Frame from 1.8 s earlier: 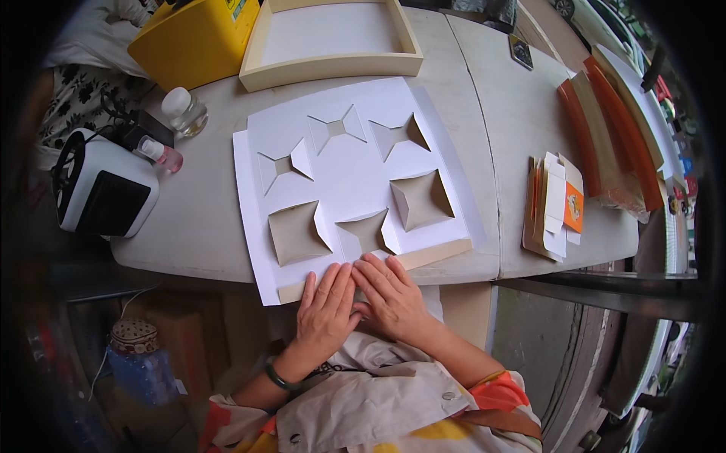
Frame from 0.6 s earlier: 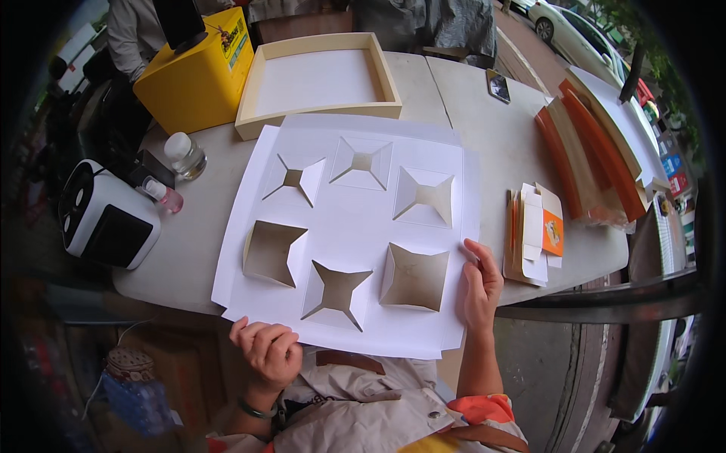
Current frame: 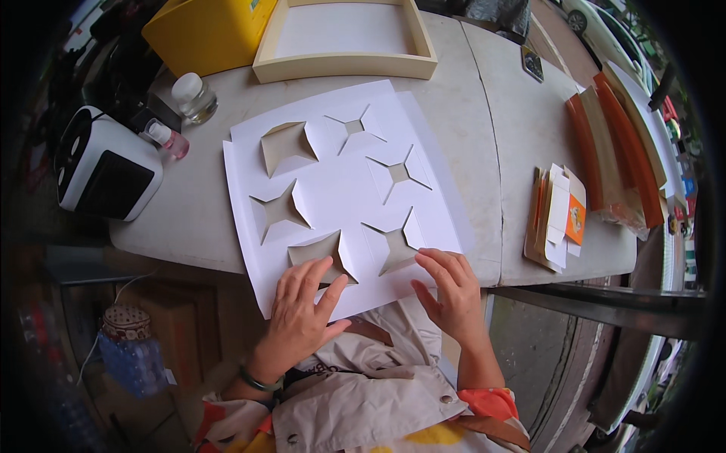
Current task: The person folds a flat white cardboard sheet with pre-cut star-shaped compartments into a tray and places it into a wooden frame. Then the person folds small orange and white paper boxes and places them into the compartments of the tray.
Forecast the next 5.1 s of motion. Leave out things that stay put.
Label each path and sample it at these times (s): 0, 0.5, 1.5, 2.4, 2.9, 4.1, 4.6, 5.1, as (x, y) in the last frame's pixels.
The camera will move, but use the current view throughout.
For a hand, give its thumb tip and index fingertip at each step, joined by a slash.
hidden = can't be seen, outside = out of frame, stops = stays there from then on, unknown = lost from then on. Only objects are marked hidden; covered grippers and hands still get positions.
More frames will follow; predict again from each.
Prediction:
white cardboard sheet with star-shaped cutouts: (340, 197) (374, 184) (377, 176) (376, 178) (377, 173) stops
left hand: (341, 317)/(345, 280) (326, 291)/(335, 266) (336, 292)/(337, 275) (332, 290)/(333, 272) (337, 289)/(337, 271) (354, 286)/(361, 233) (358, 290)/(369, 245) (355, 288)/(370, 237)
right hand: (420, 278)/(419, 256) (397, 302)/(402, 280) (349, 282)/(360, 239) (426, 274)/(437, 255) (418, 227)/(429, 224) (394, 226)/(389, 210) (393, 236)/(391, 216) (402, 230)/(399, 208)

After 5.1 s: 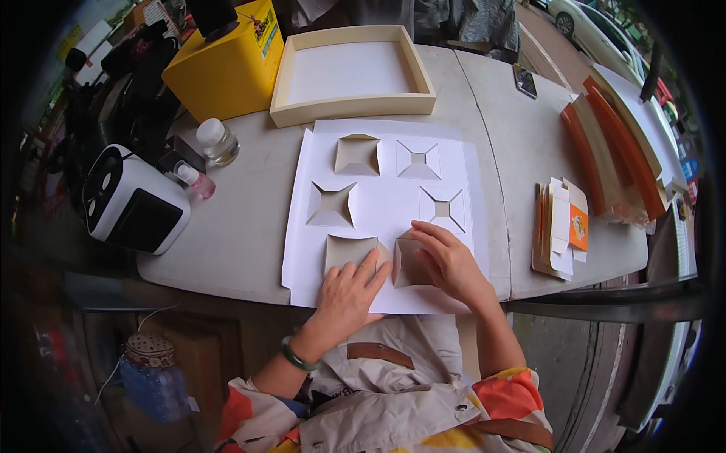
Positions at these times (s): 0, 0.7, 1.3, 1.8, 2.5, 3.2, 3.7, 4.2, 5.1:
left hand: (377, 312)/(388, 265) (367, 278)/(369, 260) (384, 267)/(377, 232) (387, 286)/(377, 241) (351, 328)/(353, 307) (359, 293)/(355, 289) (360, 280)/(359, 274) (359, 289)/(354, 275) (379, 304)/(381, 259)
right hand: (417, 257)/(413, 237) (426, 269)/(424, 257) (403, 270)/(404, 239) (395, 285)/(400, 244) (427, 318)/(428, 303) (416, 289)/(419, 288) (415, 277)/(415, 271) (406, 287)/(400, 275) (405, 296)/(407, 251)

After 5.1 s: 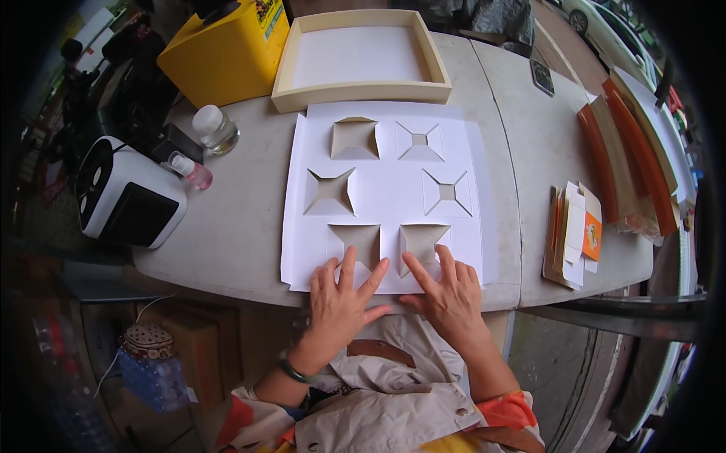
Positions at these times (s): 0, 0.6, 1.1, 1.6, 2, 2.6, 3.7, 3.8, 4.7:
white cardboard sheet with star-shaped cutouts: (389, 190) (388, 191) (390, 190) (390, 189) (388, 188) (406, 202) (405, 212) stops
left hand: (380, 306)/(384, 261) (370, 281)/(367, 258) (374, 315)/(372, 280) (364, 320)/(355, 281) (365, 314)/(371, 293) (333, 321)/(349, 313) (342, 291)/(348, 276) (351, 294)/(356, 279) (362, 313)/(358, 284)
right hand: (407, 299)/(412, 253) (419, 278)/(423, 254) (395, 315)/(393, 283) (482, 256)/(486, 245) (487, 216)/(494, 198) (500, 303)/(501, 275) (394, 276)/(385, 253) (403, 276)/(395, 253) (441, 266)/(439, 242)

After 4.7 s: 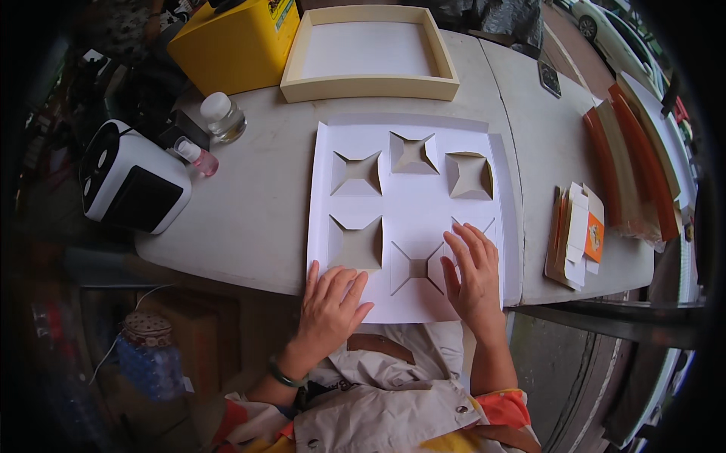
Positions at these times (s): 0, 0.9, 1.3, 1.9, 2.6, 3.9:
white cardboard sheet with star-shaped cutouts: (415, 205) (417, 200) (417, 194) (418, 196) (417, 191) (416, 185)
left hand: (366, 306)/(364, 276) (393, 272)/(395, 256) (412, 302)/(408, 269) (390, 288)/(387, 283) (392, 322)/(395, 284) (403, 320)/(408, 268)
right hand: (448, 262)/(447, 237) (436, 277)/(436, 266) (437, 262)/(438, 250) (429, 287)/(431, 282) (393, 319)/(396, 283) (402, 312)/(418, 262)

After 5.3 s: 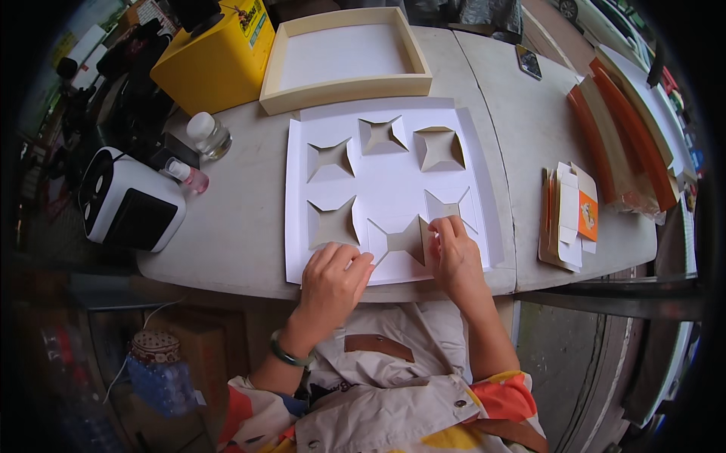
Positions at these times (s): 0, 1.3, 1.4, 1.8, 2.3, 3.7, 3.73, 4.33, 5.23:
white cardboard sheet with star-shaped cutouts: (389, 186) (389, 189) (387, 187) (387, 187) (387, 188) (374, 192) stops
left hand: (367, 271)/(368, 261) (352, 257)/(357, 242) (355, 256)/(357, 238) (363, 277)/(369, 265) (368, 292)/(369, 291) (366, 303)/(376, 288) (366, 303)/(376, 288) (366, 300)/(371, 285) (366, 284)/(364, 275)
right hand: (435, 239)/(434, 230) (425, 261)/(419, 249) (413, 263)/(407, 250) (406, 269)/(400, 255) (398, 269)/(394, 257) (391, 216)/(391, 215) (389, 213)/(390, 213) (424, 204)/(426, 194) (430, 275)/(433, 273)

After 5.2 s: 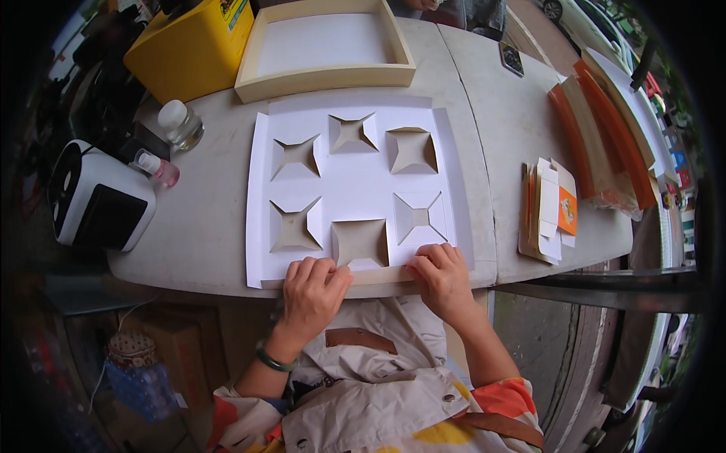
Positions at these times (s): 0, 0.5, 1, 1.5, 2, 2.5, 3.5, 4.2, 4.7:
white cardboard sheet with star-shaped cutouts: (356, 183) (355, 183) (353, 186) (374, 165) (362, 182) (356, 172) stops
left hand: (347, 280)/(344, 270) (341, 288)/(339, 273) (329, 298)/(340, 289) (267, 251)/(263, 229) (342, 307)/(343, 293) (315, 279)/(317, 274) (363, 305)/(355, 262) stops
right hand: (412, 268)/(415, 266) (427, 265)/(430, 260) (459, 199)/(452, 179) (421, 296)/(435, 265) (395, 306)/(391, 284) (404, 269)/(404, 263) (368, 294)/(371, 257) (407, 260)/(415, 231) (390, 271)/(391, 232)

